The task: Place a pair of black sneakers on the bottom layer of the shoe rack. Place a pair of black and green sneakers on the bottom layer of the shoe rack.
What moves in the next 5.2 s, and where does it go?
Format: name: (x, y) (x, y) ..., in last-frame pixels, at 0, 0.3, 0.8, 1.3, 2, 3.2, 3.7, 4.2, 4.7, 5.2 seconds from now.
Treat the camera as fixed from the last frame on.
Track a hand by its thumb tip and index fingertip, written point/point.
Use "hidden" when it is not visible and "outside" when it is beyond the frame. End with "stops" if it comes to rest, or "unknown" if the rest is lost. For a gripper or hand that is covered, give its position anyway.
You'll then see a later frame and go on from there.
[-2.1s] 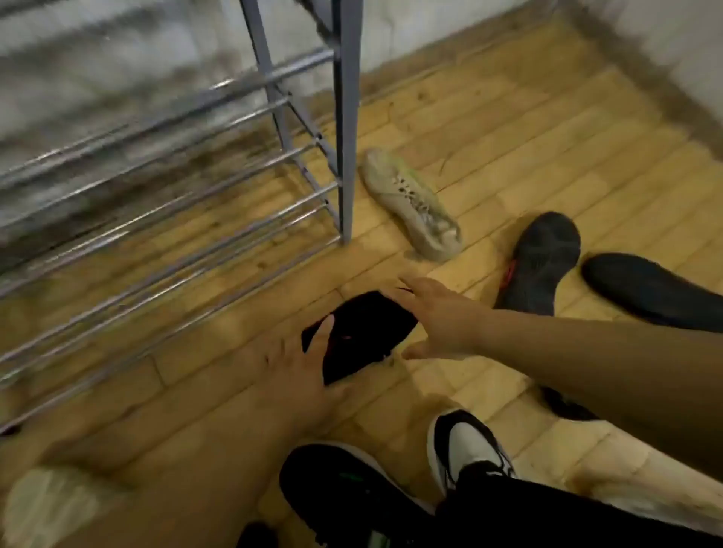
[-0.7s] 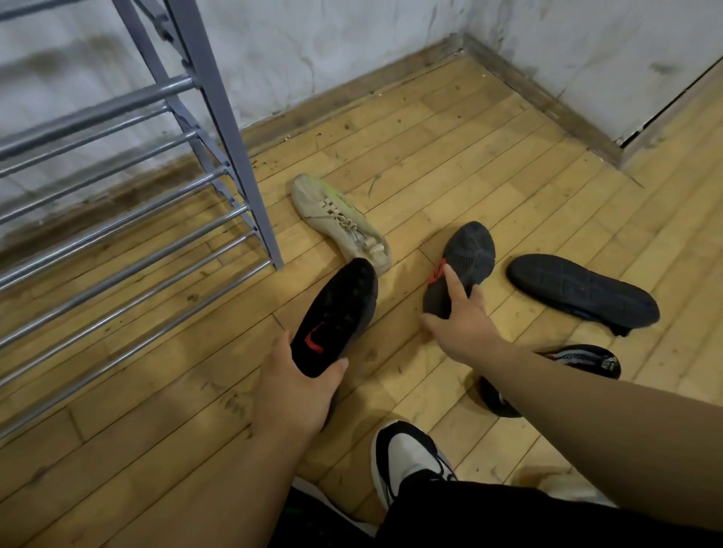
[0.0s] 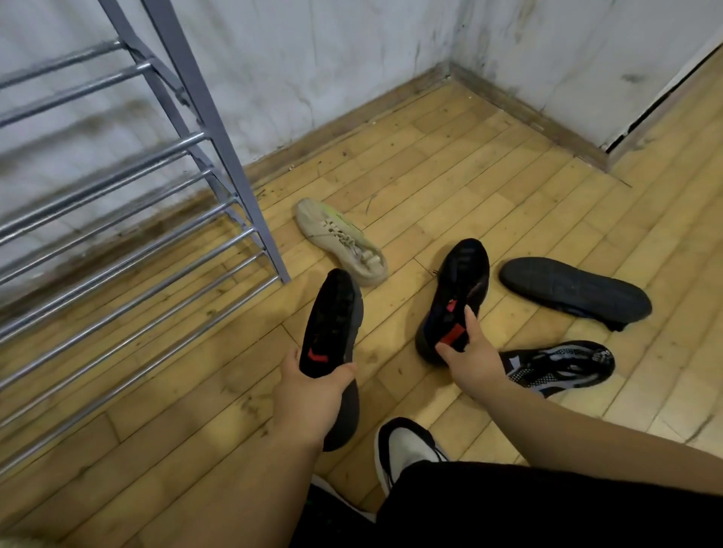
black sneaker with red accents: (332, 345) (331, 354) (331, 345) (194, 414) (102, 315) (117, 299) (126, 293) (162, 307) stops
black sneaker with red accents: (454, 301) (453, 297) (450, 293) (299, 350) (178, 272) (196, 260) (188, 263) (197, 267) stops
black and green sneaker: (333, 517) (333, 517) (333, 517) (333, 517) (333, 517) (333, 517) (333, 517) (372, 528) (310, 461) (200, 409)
left hand: (351, 358)/(308, 340) (352, 377)/(304, 352) (341, 385)/(306, 335) (229, 439)/(180, 398) (167, 331)/(110, 319) (207, 334)/(147, 296) (212, 339)/(164, 297) (249, 513)/(238, 460) (168, 454)/(177, 435) outside
right hand: (437, 341)/(471, 304) (414, 334)/(449, 285) (417, 330)/(434, 283) (316, 433)/(294, 373) (226, 323)/(194, 284) (236, 317)/(214, 268) (235, 314)/(215, 268) (302, 493)/(281, 477) (240, 451)/(213, 444) (93, 437)/(31, 449)

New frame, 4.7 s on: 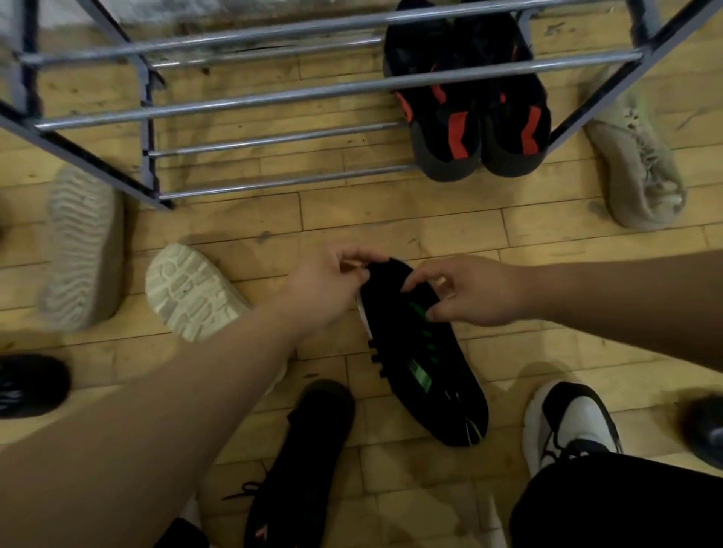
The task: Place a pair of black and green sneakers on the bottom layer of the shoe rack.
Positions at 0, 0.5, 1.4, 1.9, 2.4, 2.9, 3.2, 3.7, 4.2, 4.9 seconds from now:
black and green sneaker: (424, 350) (400, 248) (292, 264) (102, 299) outside outside outside outside outside outside
left hand: (363, 273)/(387, 262) (274, 196)/(293, 176) unknown
right hand: (428, 315)/(401, 290) (421, 224)/(352, 195) unknown

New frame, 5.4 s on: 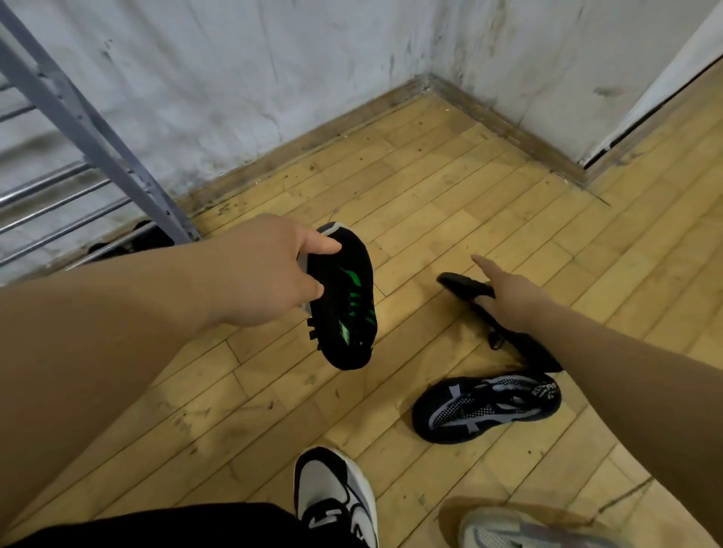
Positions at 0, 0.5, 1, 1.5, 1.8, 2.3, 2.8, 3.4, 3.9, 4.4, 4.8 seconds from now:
black and green sneaker: (342, 297) (323, 292) hidden hidden hidden outside outside outside hidden hidden hidden
black shoe with dark gray sole: (500, 322) (386, 380) stops
left hand: (321, 277)/(346, 233) (268, 263)/(299, 214) unknown
right hand: (481, 298)/(476, 255) (362, 339)/(362, 272) outside unknown

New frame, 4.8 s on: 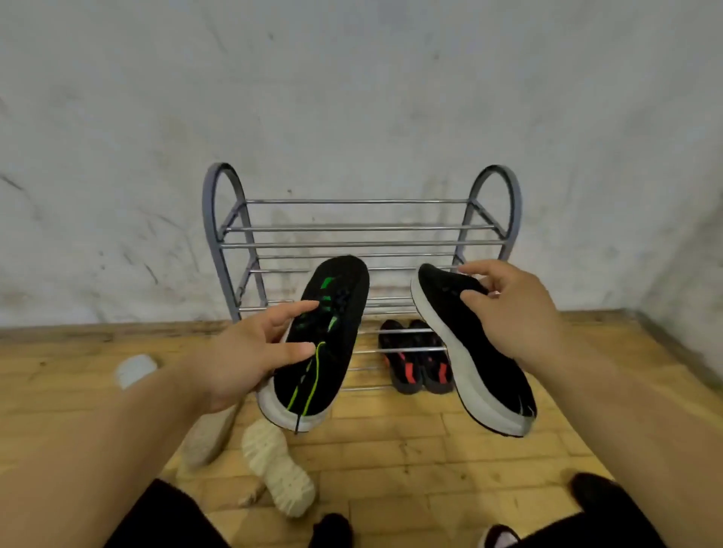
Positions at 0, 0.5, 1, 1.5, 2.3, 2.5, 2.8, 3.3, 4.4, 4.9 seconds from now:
black and green sneaker: (474, 348) (441, 352) (450, 368) (420, 336) (417, 331) (416, 329) (418, 323) (416, 320) (440, 308) (443, 309)
black and green sneaker: (317, 341) (339, 356) (363, 373) (372, 339) (368, 324) (362, 323) (364, 317) (363, 318) (378, 316) (414, 312)
left hand: (314, 351)/(320, 306) (343, 361)/(345, 326) (366, 380)/(366, 350) (372, 350)/(367, 326) (375, 350)/(371, 318) (374, 340)/(361, 313) (383, 347)/(366, 313) (379, 364)/(371, 323) (390, 364)/(383, 324) (426, 353)/(417, 317)
right hand: (464, 292)/(456, 270) (448, 326)/(437, 311) (448, 340)/(436, 329) (411, 342)/(415, 328) (400, 363)/(401, 327) (402, 359)/(402, 321) (401, 338)/(403, 309) (402, 366)/(403, 328) (440, 348)/(435, 318) (444, 351)/(437, 322)

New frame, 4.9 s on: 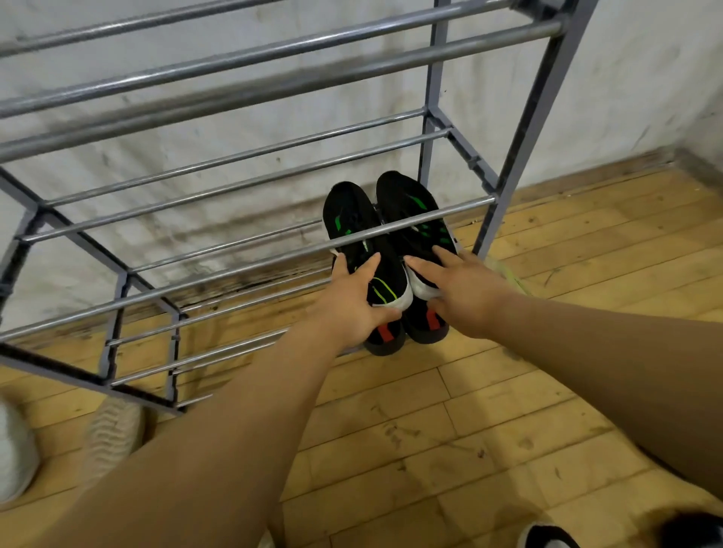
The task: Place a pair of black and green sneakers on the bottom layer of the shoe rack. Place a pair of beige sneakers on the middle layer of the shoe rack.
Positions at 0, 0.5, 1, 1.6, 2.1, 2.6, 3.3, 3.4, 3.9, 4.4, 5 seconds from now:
black and green sneaker: (416, 232) (415, 232) (416, 231) (399, 240) stops
black and green sneaker: (365, 246) (361, 243) (362, 244) (353, 229) stops
beige sneaker with lettered tongue: (239, 527) (239, 527) (239, 527) (239, 527) (207, 498) (212, 488) (166, 496) (171, 505) (495, 315) (505, 282) outside
left hand: (400, 311)/(375, 249) (390, 304)/(370, 247) (395, 307)/(374, 254) (192, 547)/(206, 420) outside outside/(139, 520) outside/(107, 533) outside outside/(513, 394) (513, 476)/(493, 317) outside
right hand: (429, 297)/(410, 250) (429, 296)/(409, 250) (430, 298)/(409, 252) (303, 527)/(288, 431) outside/(199, 516) (193, 509)/(218, 448) outside/(132, 493) outside/(127, 519) (685, 526)/(588, 343) (660, 436)/(588, 283) outside

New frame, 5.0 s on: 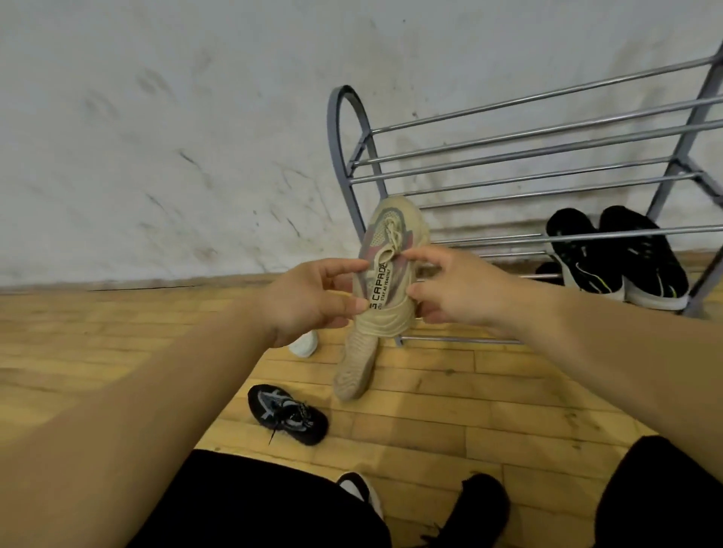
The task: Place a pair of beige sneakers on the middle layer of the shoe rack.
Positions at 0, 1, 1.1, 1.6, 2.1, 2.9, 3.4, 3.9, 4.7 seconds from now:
beige sneaker with lettered tongue: (390, 267) (392, 382) (392, 384) (391, 380) (349, 370) outside (107, 437) outside outside
tan sneaker with ribbed sole: (357, 364) (355, 349) (356, 349) (334, 362) (329, 371) (329, 371) (329, 371) hidden hidden
left hand: (364, 311)/(370, 270) (361, 388)/(356, 355) (362, 386)/(359, 351) (318, 388)/(330, 376) (308, 374)/(303, 359) outside (172, 456)/(148, 416) outside outside
right hand: (406, 292)/(396, 258) (411, 413)/(410, 388) (410, 415)/(411, 391) (408, 408)/(409, 386) (373, 392)/(366, 367) outside (175, 417)/(141, 404) outside outside

